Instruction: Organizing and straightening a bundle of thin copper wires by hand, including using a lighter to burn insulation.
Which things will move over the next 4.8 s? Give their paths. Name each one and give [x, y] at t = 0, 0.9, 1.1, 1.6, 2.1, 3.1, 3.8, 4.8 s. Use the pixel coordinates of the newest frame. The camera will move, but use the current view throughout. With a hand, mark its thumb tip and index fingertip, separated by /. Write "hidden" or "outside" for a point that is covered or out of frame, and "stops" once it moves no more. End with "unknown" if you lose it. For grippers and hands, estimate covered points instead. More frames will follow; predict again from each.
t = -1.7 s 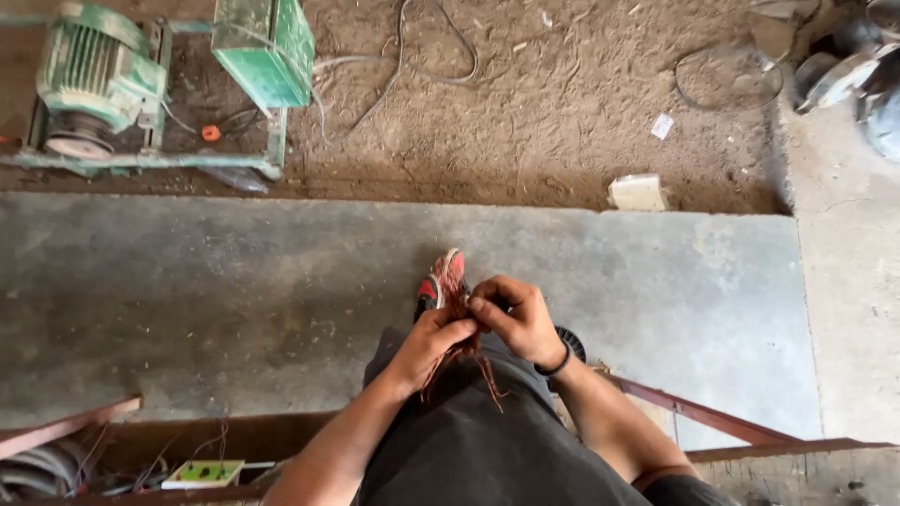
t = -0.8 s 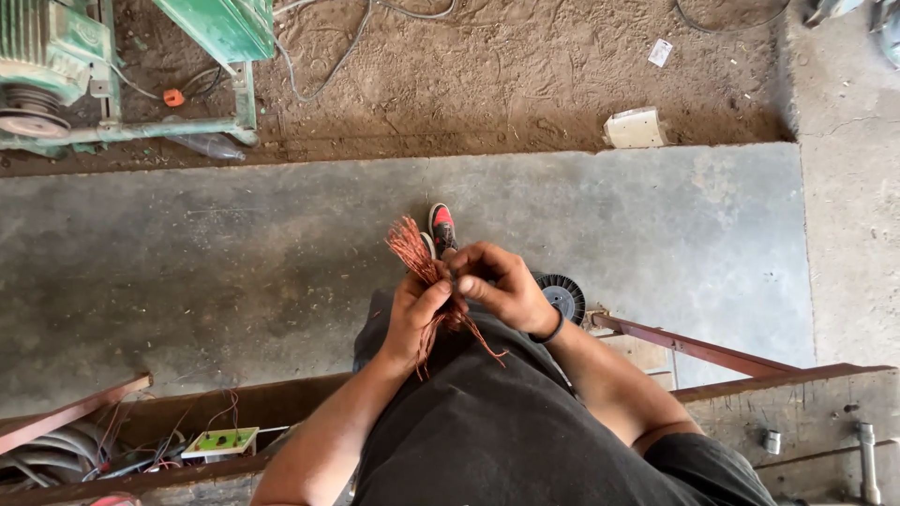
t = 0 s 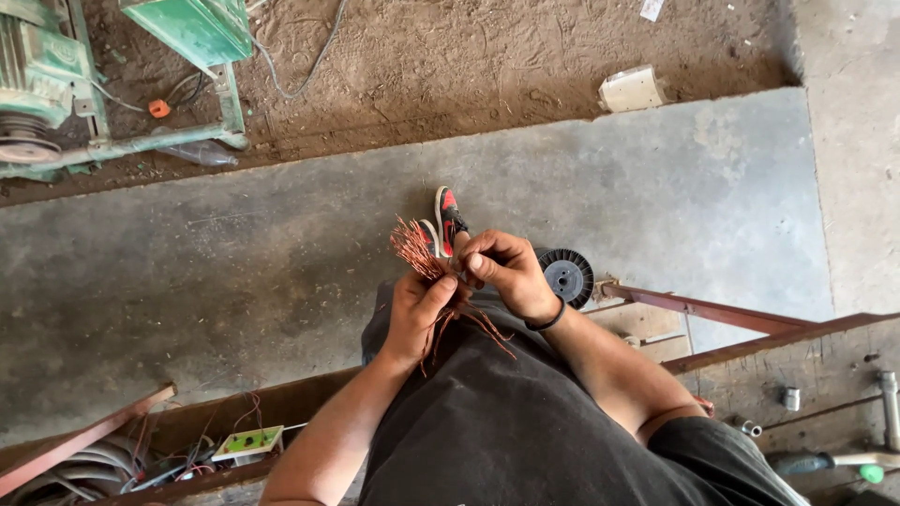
left hand: [453, 279]/[459, 286] [441, 283]/[449, 277] [444, 282]/[453, 277] [452, 272]/[463, 270] [446, 274]/[455, 273] [456, 276]/[455, 257] [470, 284]/[461, 274] [460, 291]/[459, 290]
right hand: [467, 259]/[462, 260] [458, 279]/[448, 255] [453, 275]/[447, 268] [463, 267]/[462, 262] [471, 283]/[479, 235] [484, 252]/[476, 266] [468, 277]/[469, 274] [463, 283]/[466, 280]

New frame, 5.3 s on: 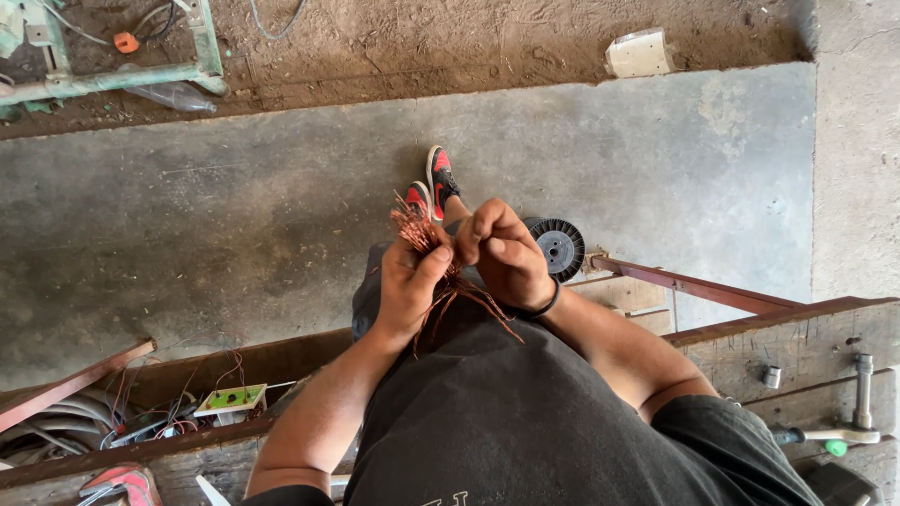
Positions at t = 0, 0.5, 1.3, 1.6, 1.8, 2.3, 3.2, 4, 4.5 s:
bundle of thin copper wires: [436, 250] [440, 256] [441, 255] [439, 254] [437, 252] [433, 250] [421, 252] [420, 246] [427, 283]
left hand: [446, 249]/[451, 249] [460, 263]/[459, 247] [464, 260]/[469, 257] [463, 257]/[469, 254] [453, 260]/[457, 256] [448, 255]/[450, 250] [437, 241]/[430, 249] [447, 234]/[452, 231] [466, 264]/[473, 255]
right hand: [490, 244]/[482, 233] [455, 251]/[454, 239] [462, 240]/[462, 238] [462, 239]/[461, 234] [465, 236]/[463, 232] [452, 246]/[455, 236] [461, 241]/[461, 234] [463, 254]/[474, 246] [485, 252]/[489, 274]

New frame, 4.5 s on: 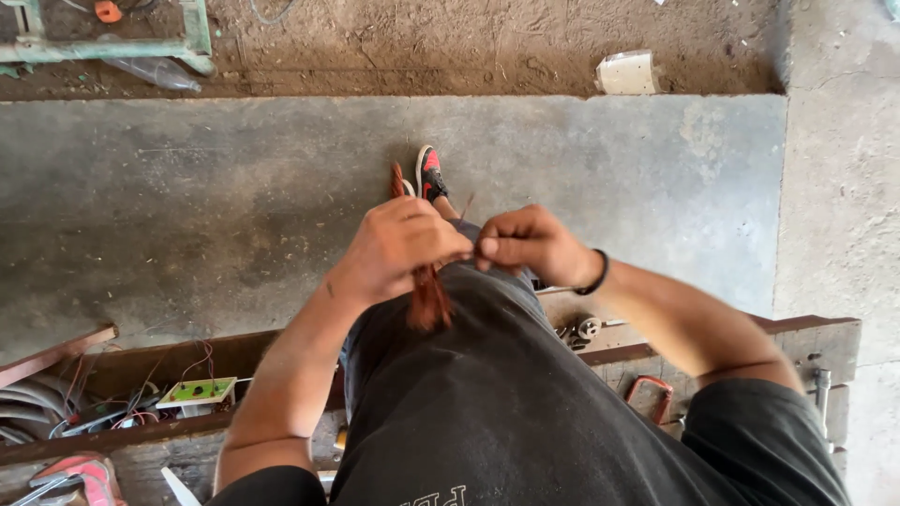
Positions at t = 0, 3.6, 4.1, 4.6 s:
bundle of thin copper wires: [423, 274] hidden hidden [656, 243]

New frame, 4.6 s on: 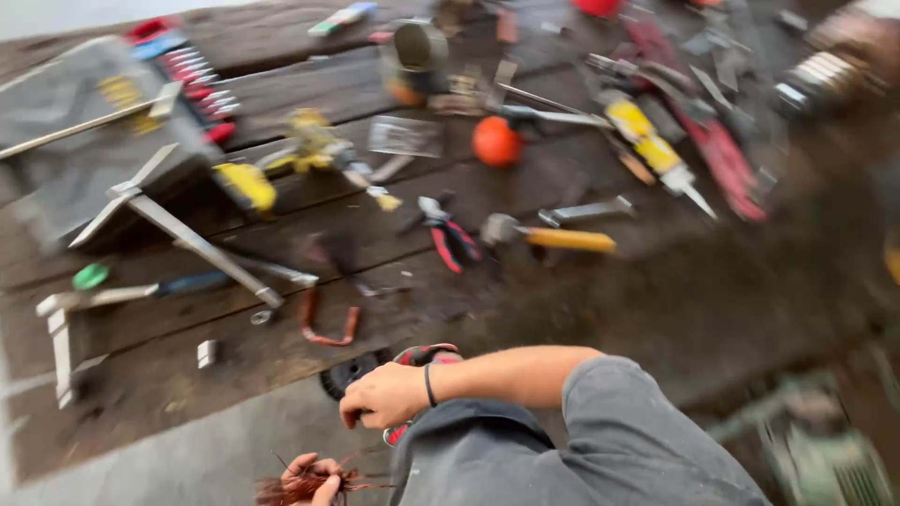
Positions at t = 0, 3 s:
bundle of thin copper wires: [302, 488] [663, 446]
left hand: [335, 475]/[316, 459] [664, 432]/[667, 432]
right hand: [367, 418]/[352, 427] [687, 95]/[675, 82]

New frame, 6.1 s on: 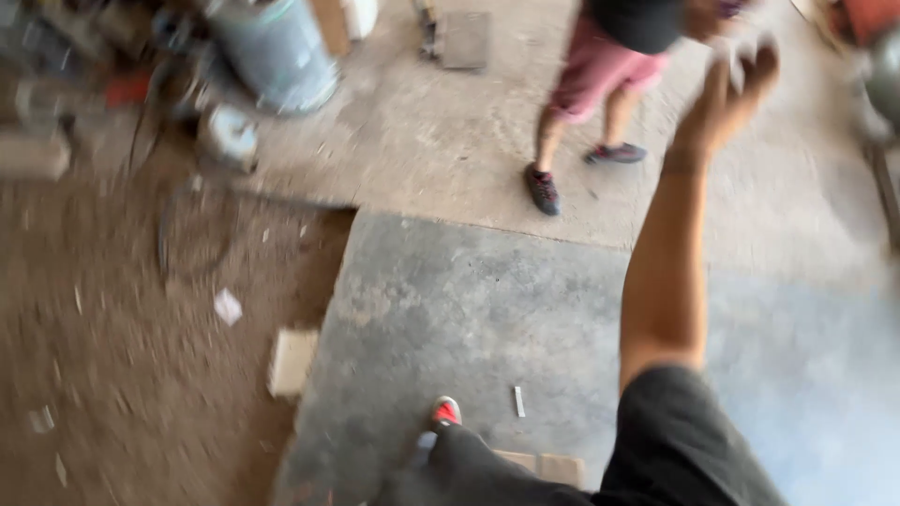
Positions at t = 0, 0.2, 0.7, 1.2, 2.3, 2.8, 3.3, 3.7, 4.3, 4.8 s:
right hand: [718, 61]/[755, 46] [478, 268]/[476, 276] outside outside outside outside outside outside outside outside

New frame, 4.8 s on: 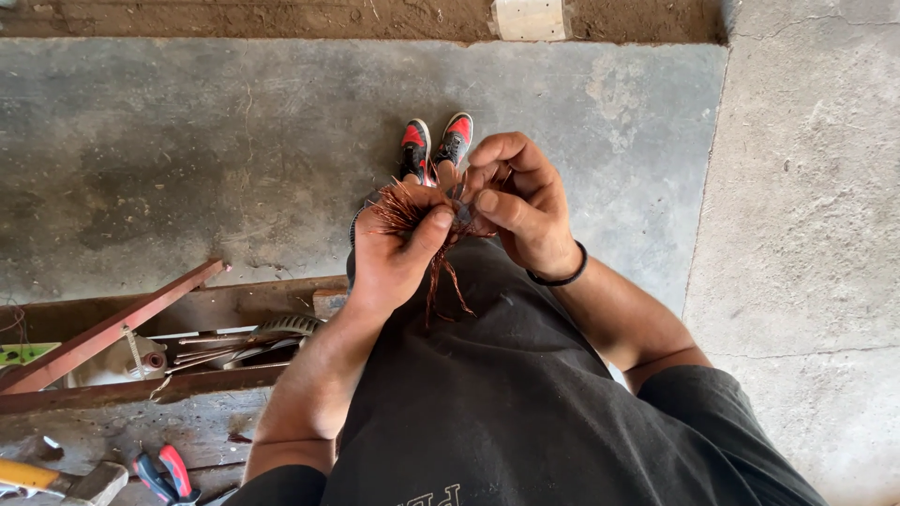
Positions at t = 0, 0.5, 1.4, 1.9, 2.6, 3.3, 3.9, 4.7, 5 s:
bundle of thin copper wires: [419, 219] [412, 220] [417, 219] [421, 224] [426, 226] [427, 224] [431, 222] [430, 210] [422, 197]
left hand: [448, 209]/[447, 207] [451, 210]/[450, 209] [450, 208]/[454, 207] [452, 206]/[451, 211] [459, 206]/[458, 215] [450, 209]/[442, 226] [459, 211]/[453, 231] [461, 225]/[449, 204] [450, 210]/[448, 195]
right hand: [478, 197]/[478, 170] [461, 221]/[469, 189] [476, 189]/[487, 180] [470, 197]/[499, 181] [459, 204]/[483, 141] [438, 222]/[445, 201] [451, 208]/[461, 203] [492, 190]/[543, 112] [457, 194]/[445, 202]

